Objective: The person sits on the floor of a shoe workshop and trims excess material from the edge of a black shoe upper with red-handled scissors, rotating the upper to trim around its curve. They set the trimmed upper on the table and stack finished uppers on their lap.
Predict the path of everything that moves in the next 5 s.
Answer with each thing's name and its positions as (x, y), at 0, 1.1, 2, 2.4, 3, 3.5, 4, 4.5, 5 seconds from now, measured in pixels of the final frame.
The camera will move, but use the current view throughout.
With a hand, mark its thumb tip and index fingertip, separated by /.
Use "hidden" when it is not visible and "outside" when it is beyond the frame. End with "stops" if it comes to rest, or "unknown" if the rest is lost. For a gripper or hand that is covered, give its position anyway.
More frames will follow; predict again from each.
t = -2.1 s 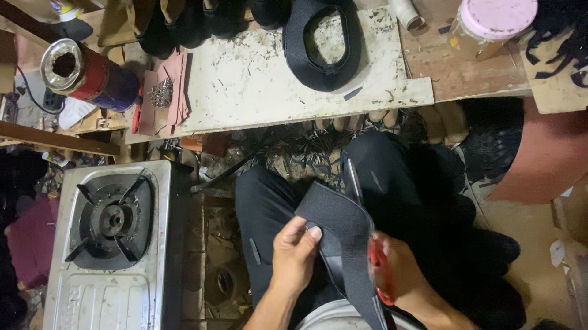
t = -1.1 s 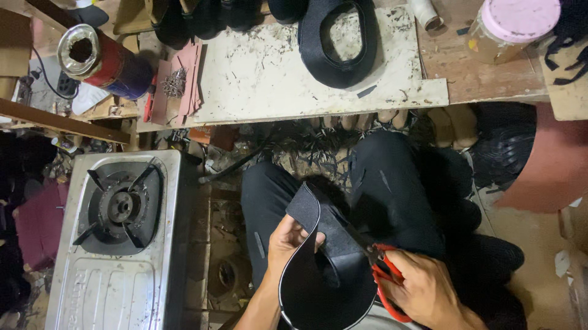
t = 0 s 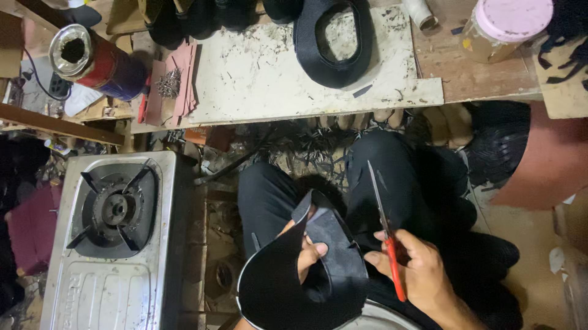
red-handled scissors: (387, 234) (373, 265) (373, 265) (372, 264) (371, 266) (362, 265) (359, 269) (365, 261) (312, 229)
black shoe upper: (305, 268) (292, 249) (299, 257) (309, 253) (316, 248) (297, 250) (293, 247) (289, 247) (254, 187)
left hand: (321, 249)/(320, 223) (296, 227)/(273, 188) (297, 227)/(279, 194) (297, 228)/(285, 197) (295, 228)/(287, 197) (296, 224)/(284, 192) (298, 228)/(290, 215) (295, 235)/(286, 246) (288, 211)/(281, 217)
right hand: (368, 258)/(379, 238) (368, 295)/(375, 257) (366, 295)/(378, 262) (369, 292)/(379, 261) (368, 292)/(377, 262) (357, 291)/(370, 263) (356, 292)/(366, 259) (357, 287)/(365, 259) (310, 251)/(316, 225)

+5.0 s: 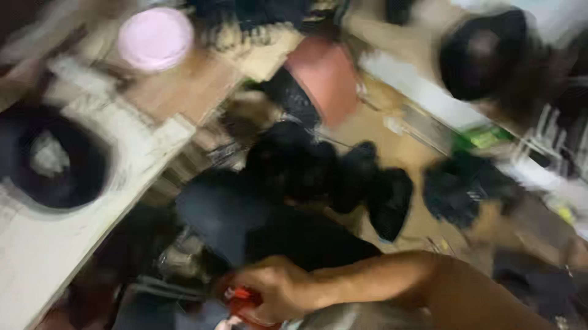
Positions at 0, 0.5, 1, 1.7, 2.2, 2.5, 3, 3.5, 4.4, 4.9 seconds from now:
red-handled scissors: (230, 298) (236, 216) (225, 215) (336, 161) (348, 225) (331, 281) (321, 316) (335, 141) (346, 140) (342, 248)
black shoe upper: (165, 312) hidden hidden (273, 247) (264, 228) (261, 232) (255, 268) (267, 200) (281, 155) (272, 231)
left hand: (215, 292)/(218, 300) (235, 221)/(234, 224) (222, 218)/(226, 213) (191, 274)/(179, 257) (224, 244)/(200, 216) (223, 261)/(213, 231) (208, 293)/(204, 272) (295, 260)/(273, 241) (244, 223)/(239, 210) (244, 229)/(260, 240)
right hand: (244, 316)/(230, 290) (237, 248)/(239, 238) (225, 254)/(218, 251) (340, 206)/(333, 190) (335, 245)/(330, 227) (343, 272)/(332, 265) (330, 294)/(321, 289) (326, 186)/(323, 170) (344, 148)/(352, 137) (341, 260)/(331, 238)

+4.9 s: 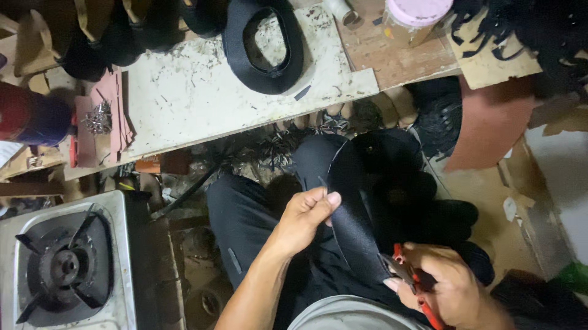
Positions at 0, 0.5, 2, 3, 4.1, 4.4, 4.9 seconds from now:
red-handled scissors: (407, 277) (508, 215) hidden (365, 194) (368, 241) (377, 236) (359, 248)
black shoe upper: (356, 215) (443, 184) hidden hidden hidden hidden hidden
black shoe upper: (264, 45) (264, 45) (264, 45) (326, 237) (294, 238) (283, 224) (308, 218)
left hand: (337, 196)/(339, 214) (309, 199)/(312, 218) (288, 135)/(262, 96) (317, 206)/(319, 199) (296, 239)/(282, 196) (293, 244)/(287, 208) (300, 234)/(271, 192)
right hand: (397, 285)/(404, 262) (473, 218)/(485, 210) (383, 236)/(381, 225) (351, 221)/(356, 205) (379, 270)/(375, 230) (392, 261)/(385, 218) (365, 261)/(362, 233)

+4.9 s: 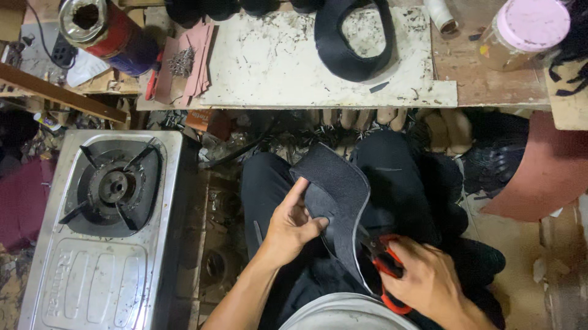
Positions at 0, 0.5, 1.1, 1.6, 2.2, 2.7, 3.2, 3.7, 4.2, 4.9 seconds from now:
red-handled scissors: (379, 255) (368, 263) (349, 261) (366, 249) (375, 247) (374, 264) (368, 264) (365, 262) (395, 245) (386, 238)
black shoe upper: (338, 211) (333, 212) (322, 224) (312, 244) (325, 261) (331, 258) (327, 263) (321, 263) (305, 266) (314, 263)
left hand: (324, 224)/(306, 176) (322, 233)/(308, 183) (315, 235)/(299, 184) (325, 237)/(312, 188) (323, 235)/(322, 219) (324, 238)/(324, 220) (324, 239)/(323, 218) (321, 243)/(320, 221) (322, 246)/(329, 216) (321, 235)/(321, 221)
right hand: (380, 269)/(386, 242) (346, 277)/(364, 245) (350, 276)/(354, 254) (357, 266)/(351, 262) (358, 270)/(369, 253) (371, 283)/(381, 258) (365, 285)/(373, 260) (363, 277)/(371, 263) (377, 264)/(384, 248) (369, 261)/(381, 241)

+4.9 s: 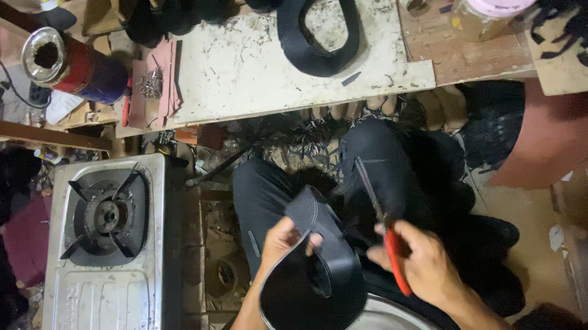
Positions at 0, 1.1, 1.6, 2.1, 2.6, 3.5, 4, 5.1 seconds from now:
red-handled scissors: (386, 229) (368, 256) (366, 256) (365, 255) (394, 226) (330, 218) (370, 192) (514, 209)
black shoe upper: (314, 266) (318, 263) (319, 262) (317, 266) (331, 276) hidden hidden (392, 190)
left hand: (320, 235)/(318, 221) (314, 232)/(310, 208) (316, 232)/(309, 211) (321, 237)/(319, 213) (334, 255)/(340, 228) (308, 182)/(309, 166) (323, 162)/(324, 149) (334, 214)/(341, 202)
right hand: (371, 256)/(381, 233) (368, 278)/(370, 254) (367, 279)/(370, 257) (364, 273)/(372, 264) (369, 250)/(383, 222) (327, 235)/(325, 224) (350, 224)/(343, 209) (484, 237)/(479, 222)

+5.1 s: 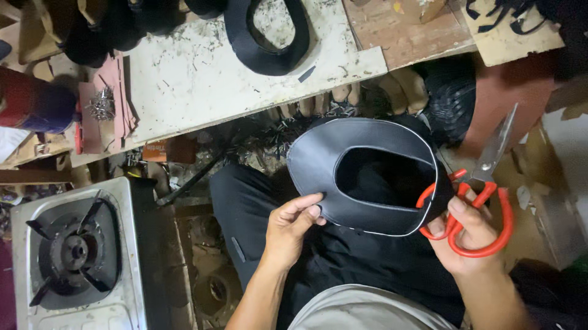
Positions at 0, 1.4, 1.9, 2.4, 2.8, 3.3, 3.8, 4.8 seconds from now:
red-handled scissors: (480, 176) (539, 163) (379, 194) (372, 200) (370, 195) (379, 192) (374, 191) (359, 188)
black shoe upper: (367, 176) (458, 160) hidden hidden hidden hidden hidden hidden
black shoe upper: (266, 27) (266, 27) (266, 27) (266, 27) (266, 27) (266, 27) (266, 27) (342, 235)
left hand: (316, 209)/(321, 196) (358, 167)/(363, 158) (348, 170)/(353, 163) (349, 171)/(353, 163) (349, 174)/(354, 166) (352, 172)/(357, 165) (311, 113)/(283, 71) (320, 209)/(322, 207)
right hand: (457, 207)/(451, 193) (494, 168)/(507, 160) (384, 194)/(383, 186) (370, 199)/(372, 187) (370, 193)/(372, 184) (366, 195)/(376, 176) (393, 220)/(403, 208) (344, 218)/(350, 204)

